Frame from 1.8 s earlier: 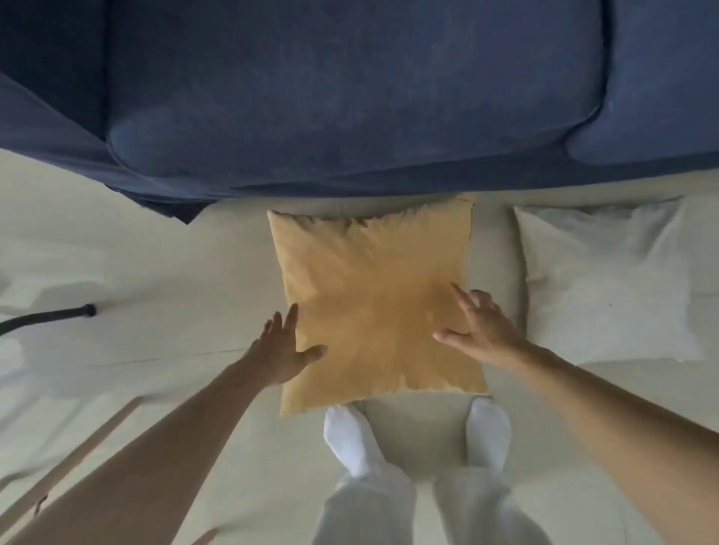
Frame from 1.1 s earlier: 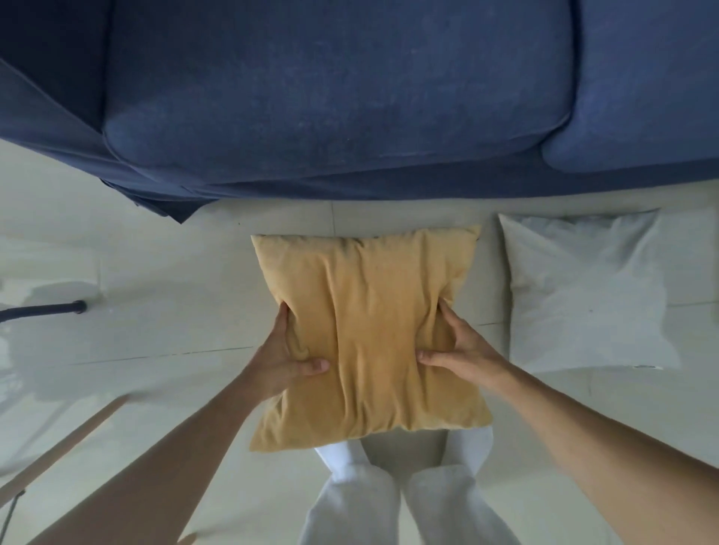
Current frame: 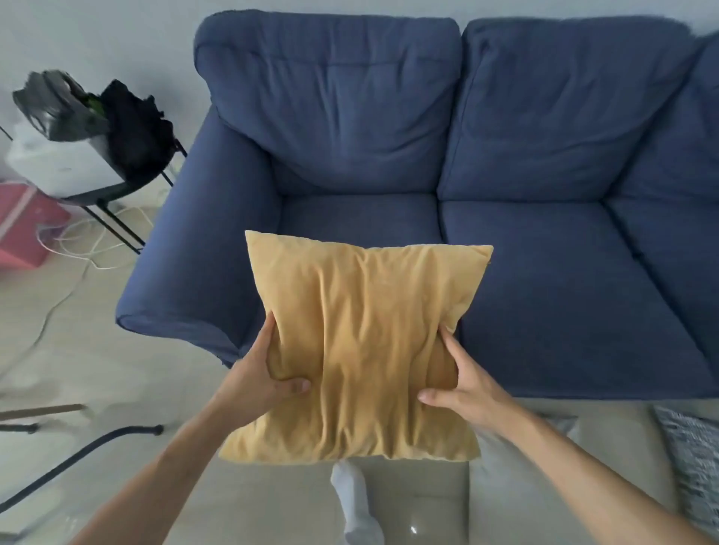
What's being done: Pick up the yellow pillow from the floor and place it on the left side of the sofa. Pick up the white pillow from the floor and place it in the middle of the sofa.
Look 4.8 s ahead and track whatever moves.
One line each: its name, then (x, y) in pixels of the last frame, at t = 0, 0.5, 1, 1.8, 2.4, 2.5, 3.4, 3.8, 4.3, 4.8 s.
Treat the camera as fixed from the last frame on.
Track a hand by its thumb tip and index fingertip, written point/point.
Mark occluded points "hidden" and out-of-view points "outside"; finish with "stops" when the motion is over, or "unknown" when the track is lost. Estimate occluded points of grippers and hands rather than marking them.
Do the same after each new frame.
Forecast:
yellow pillow: (359, 351) (348, 195) (355, 172) (333, 176) stops
white pillow: (522, 489) (522, 489) (522, 489) (522, 489) (522, 489) (522, 489) (518, 479) (526, 513) (570, 544) (606, 424)
left hand: (314, 385)/(271, 304) (305, 209)/(276, 147) (320, 194)/(295, 150) (417, 240)/(378, 194) (567, 402)/(510, 345) (570, 431)/(515, 373) (517, 490)/(477, 441) (525, 524)/(489, 460) outside/(521, 477) (633, 458)/(572, 364)
right hand: (416, 393)/(439, 319) (392, 224)/(403, 171) (387, 194)/(391, 147) (488, 243)/(508, 209) (615, 394)/(631, 356) (619, 419)/(633, 380) (553, 492)/(567, 455) (562, 517)/(568, 474) outside/(638, 493) outside/(711, 375)

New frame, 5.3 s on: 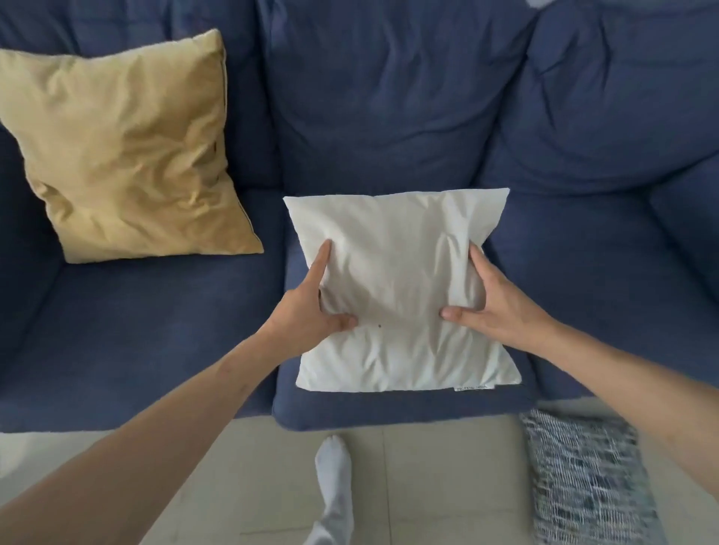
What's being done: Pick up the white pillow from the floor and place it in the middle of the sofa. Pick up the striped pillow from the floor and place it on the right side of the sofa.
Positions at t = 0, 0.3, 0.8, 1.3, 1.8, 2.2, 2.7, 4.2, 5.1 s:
white pillow: (399, 290) (394, 189) (382, 156) (388, 173) stops
striped pillow: (590, 483) (590, 483) (590, 483) (590, 483) (590, 483) (590, 483) (590, 483) outside (691, 244)
left hand: (356, 317)/(324, 238) (356, 216)/(335, 138) (359, 185)/(330, 123) (441, 210)/(409, 156) (639, 356)/(588, 297) (691, 512)/(651, 439) (599, 498)/(558, 442) outside/(702, 409) (681, 261)/(666, 201)
right hand: (438, 312)/(463, 235) (434, 217)/(450, 145) (418, 183)/(440, 129) (488, 214)/(510, 183) (679, 348)/(690, 311) outside (628, 497)/(642, 460) outside outside

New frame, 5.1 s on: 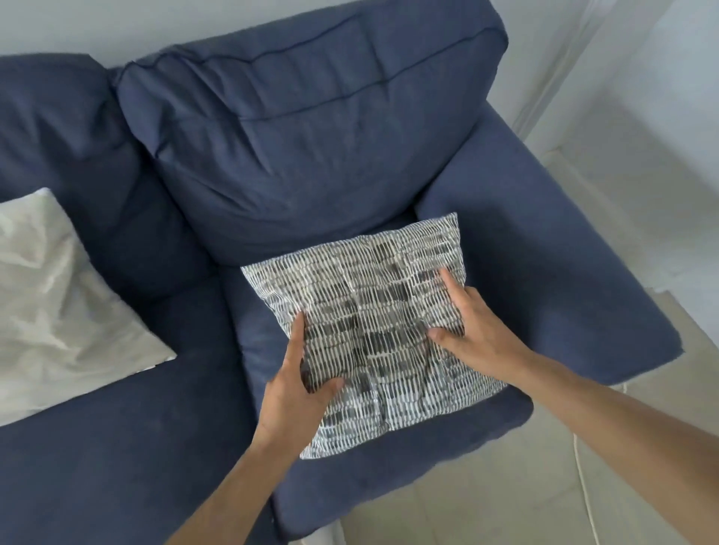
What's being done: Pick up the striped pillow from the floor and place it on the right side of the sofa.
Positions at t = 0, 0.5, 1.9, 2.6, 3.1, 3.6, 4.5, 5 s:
striped pillow: (376, 331) (312, 244) (306, 224) (306, 226) (307, 227) (307, 222) (310, 226) (312, 238)
left hand: (340, 378)/(296, 313) (271, 288)/(231, 227) (293, 192)/(281, 160) (285, 201)/(278, 171) (279, 196)/(267, 165) (229, 194)/(203, 171) (287, 202)/(272, 172) (211, 184)/(208, 175)
right hand: (426, 328)/(444, 262) (365, 245)/(376, 192) (288, 206)/(279, 166) (299, 204)/(296, 165) (304, 203)/(300, 167) (351, 177)/(362, 152) (295, 199)/(296, 166) (348, 158)/(346, 148)

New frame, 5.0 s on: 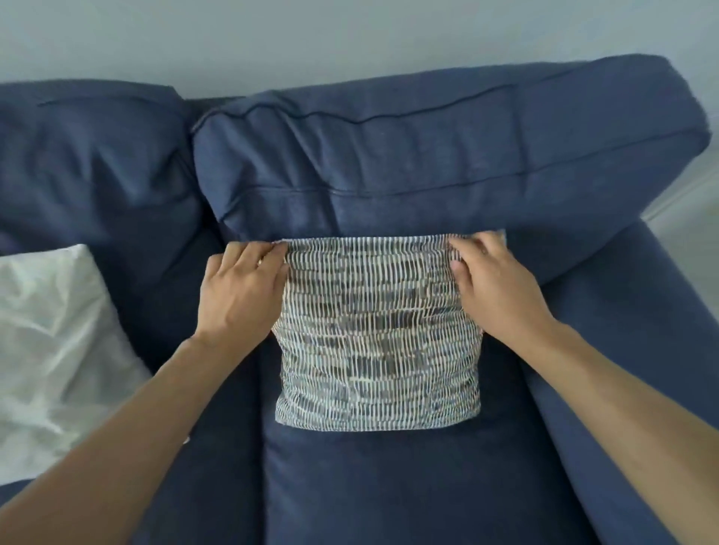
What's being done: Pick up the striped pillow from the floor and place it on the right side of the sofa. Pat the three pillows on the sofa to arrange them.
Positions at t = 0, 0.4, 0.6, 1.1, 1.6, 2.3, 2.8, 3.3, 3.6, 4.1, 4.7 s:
white pillow: (54, 360) (54, 360) (54, 360) (54, 360) (54, 360) (54, 360) (54, 360) (54, 360) (65, 357) (35, 359) (39, 355)
striped pillow: (379, 331) (385, 323) (383, 322) (380, 317) (396, 320) stops
left hand: (278, 265)/(276, 249) (269, 253)/(274, 249) (274, 262)/(277, 250) (334, 296)/(319, 250) (283, 306)/(263, 258) (153, 326)/(134, 282) outside outside outside outside outside
right hand: (458, 261)/(454, 245) (479, 237)/(471, 233) (472, 248)/(468, 231) (404, 284)/(417, 238) (410, 277)/(441, 236) (244, 302)/(277, 255) (90, 333)/(137, 275) outside outside outside outside

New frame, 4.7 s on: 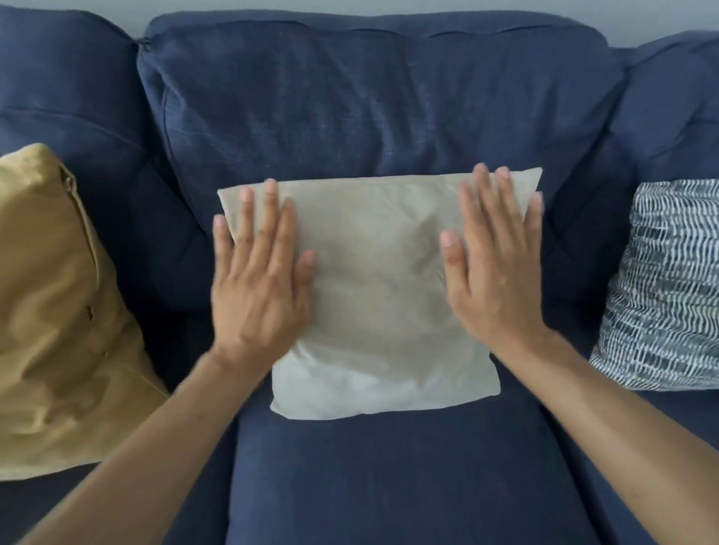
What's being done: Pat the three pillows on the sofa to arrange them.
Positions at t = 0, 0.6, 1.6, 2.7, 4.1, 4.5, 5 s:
white pillow: (380, 292) (376, 292) (381, 280) (377, 266) (381, 294) (383, 300) (378, 282)
left hand: (303, 247)/(278, 199) (285, 278)/(249, 234) (388, 308)/(367, 260) (277, 338)/(243, 312) (287, 246)/(274, 198) (270, 204)/(271, 202) (255, 179)/(259, 177)
right hand: (455, 226)/(475, 177) (460, 272)/(493, 226) (396, 311)/(411, 265) (453, 326)/(490, 294) (447, 212)/(459, 172) (493, 197)/(476, 194) (507, 168)/(485, 160)

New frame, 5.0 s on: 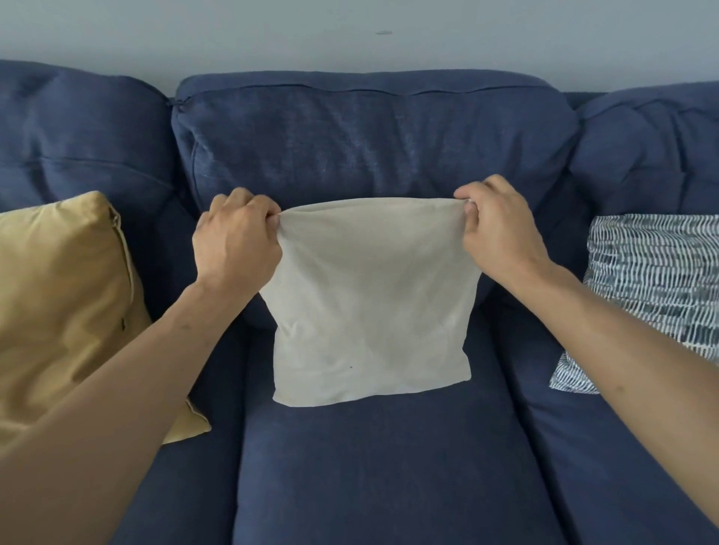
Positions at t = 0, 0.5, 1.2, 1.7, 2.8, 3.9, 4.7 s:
yellow pillow: (62, 315) (62, 315) (62, 315) (62, 315) (52, 333) (36, 326) (47, 325)
left hand: (268, 216)/(270, 212) (359, 267)/(341, 224) (171, 296)/(138, 246) outside outside outside outside
right hand: (477, 208)/(460, 199) (399, 258)/(406, 215) (309, 274)/(338, 219) outside/(56, 260) outside/(48, 206) outside outside

